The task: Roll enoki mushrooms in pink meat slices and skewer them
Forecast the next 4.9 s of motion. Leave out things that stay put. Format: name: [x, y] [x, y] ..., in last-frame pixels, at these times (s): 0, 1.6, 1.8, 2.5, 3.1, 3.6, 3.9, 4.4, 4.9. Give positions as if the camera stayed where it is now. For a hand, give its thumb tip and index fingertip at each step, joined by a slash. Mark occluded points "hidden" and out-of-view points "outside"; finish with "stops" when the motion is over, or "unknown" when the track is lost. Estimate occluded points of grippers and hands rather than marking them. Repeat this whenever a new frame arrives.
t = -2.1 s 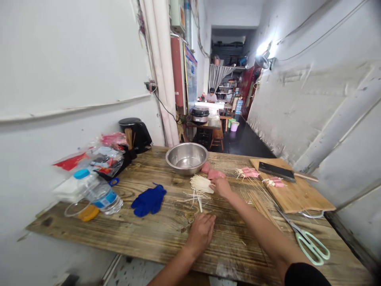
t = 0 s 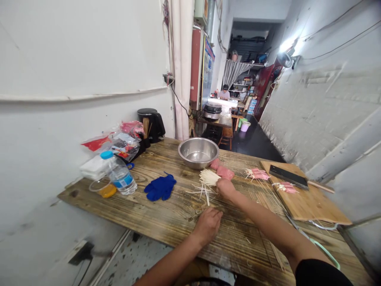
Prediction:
small enoki bunch: hidden [200, 174] [197, 180] [199, 197] [219, 210] [227, 214] [222, 213] [225, 220] [224, 221]
pink meat slice: hidden hidden [221, 170] [223, 224] [229, 232] stops
left hand: [220, 218]/[225, 215] [203, 169]/[203, 169] [199, 175]/[201, 174] [204, 192]/[202, 195] [227, 214]/[225, 214] [226, 210]/[231, 208] [224, 212]/[226, 217] [233, 221]/[226, 223] [226, 223]/[226, 225]
right hand: [219, 187]/[219, 189] [221, 175]/[221, 175] [219, 172]/[221, 175] [227, 241]/[224, 237] [226, 213]/[228, 217] [223, 208]/[228, 215] [221, 212]/[221, 217] [225, 220]/[223, 220] [225, 220]/[224, 223]

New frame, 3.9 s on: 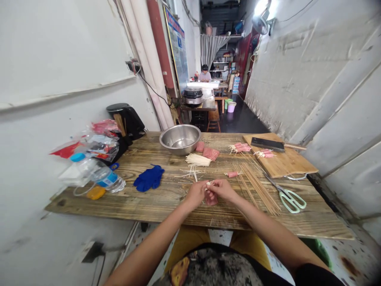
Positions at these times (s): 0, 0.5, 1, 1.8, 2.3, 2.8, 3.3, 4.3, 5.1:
small enoki bunch: [208, 186] [210, 190] [210, 192] [213, 195] [212, 195] [212, 196] [214, 193] hidden hidden
pink meat slice: [211, 199] [211, 199] [211, 199] [208, 189] [208, 189] [209, 190] [210, 191] [212, 193] [209, 190]
left hand: [209, 185]/[212, 188] [215, 189]/[211, 192] [211, 192]/[213, 194] [213, 199]/[216, 197] [213, 203]/[215, 201] [213, 203]/[217, 199] [209, 195]/[213, 198] [212, 199]/[215, 196] [211, 197]/[212, 199]
right hand: [206, 185]/[208, 189] [210, 190]/[210, 191] [211, 191]/[211, 194] [215, 198]/[213, 201] [217, 202]/[217, 202] [213, 199]/[215, 202] [213, 195]/[213, 196] [213, 194]/[212, 196] [211, 199]/[210, 199]

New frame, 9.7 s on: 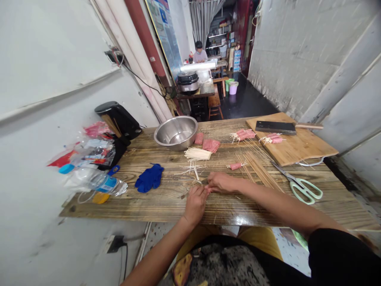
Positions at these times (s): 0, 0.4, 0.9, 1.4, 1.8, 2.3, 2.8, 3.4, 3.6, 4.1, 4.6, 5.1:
bamboo skewer with meat roll: [236, 166] [236, 166] [236, 166] [236, 166] [236, 166] [236, 166] [236, 166] [236, 166] [225, 179] [217, 200] stops
left hand: [209, 192]/[211, 190] [210, 190]/[210, 191] [208, 191]/[211, 190] [208, 193]/[210, 188] [207, 188]/[209, 189] [207, 190]/[209, 186] [208, 188]/[212, 182] stops
right hand: [208, 192]/[213, 191] [207, 192]/[211, 192] [208, 191]/[209, 190] [206, 190]/[212, 190] [206, 188]/[209, 187] [206, 187]/[210, 187] [246, 179]/[249, 182] [251, 179]/[250, 181] [246, 196]/[241, 198] [235, 215]/[232, 222] stops

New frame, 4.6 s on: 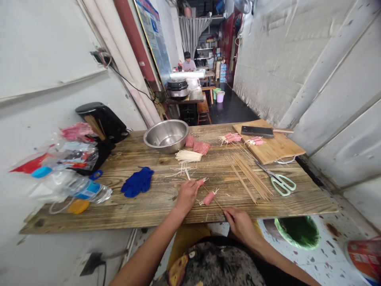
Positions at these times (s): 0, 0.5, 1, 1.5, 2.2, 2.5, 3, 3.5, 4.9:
bamboo skewer with meat roll: [209, 199] [208, 198] [207, 196] [204, 192] [202, 185] [216, 175] [229, 166] stops
small enoki bunch: [205, 180] [205, 180] [205, 180] [205, 180] [204, 178] [217, 167] [225, 165] stops
pink meat slice: [200, 183] [200, 183] [200, 182] [200, 182] [199, 182] [213, 172] [227, 165] stops
left hand: [200, 186]/[203, 183] [200, 186]/[203, 183] [199, 186]/[203, 183] [199, 186]/[204, 181] [199, 183]/[204, 180] [210, 176]/[215, 170] [196, 179]/[200, 172] [178, 188]/[182, 181] [181, 188]/[186, 180]
right hand: [226, 211]/[222, 218] [225, 212]/[221, 219] [222, 209]/[220, 217] [219, 204]/[216, 211] [218, 194]/[216, 200] [230, 182]/[229, 188] [245, 177]/[244, 182] [213, 161]/[213, 164] [199, 160]/[202, 161]

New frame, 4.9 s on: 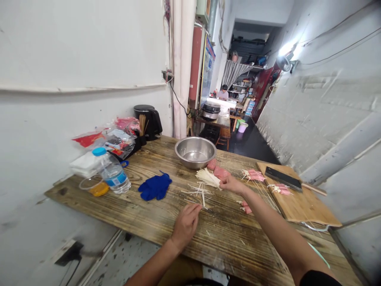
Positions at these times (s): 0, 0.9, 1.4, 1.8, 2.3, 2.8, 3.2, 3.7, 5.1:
small enoki bunch: [213, 180] [200, 191] [217, 196] [216, 199] [198, 186] [190, 187] [187, 190] [212, 220] hidden
pink meat slice: hidden hidden hidden hidden [220, 172] [218, 171] [225, 175] [214, 224] [219, 226]
left hand: [196, 212]/[203, 205] [190, 215]/[199, 207] [217, 203]/[221, 201] [217, 203]/[217, 210] [199, 188]/[201, 195] [191, 189]/[192, 195] [190, 192]/[190, 195] [219, 221]/[211, 227] unknown
right hand: [220, 187]/[223, 190] [205, 200]/[207, 198] [220, 202]/[221, 201] [219, 202]/[220, 203] [217, 173]/[216, 175] [220, 168]/[220, 172] [226, 180]/[223, 184] [217, 222]/[212, 211] [222, 221]/[222, 225]

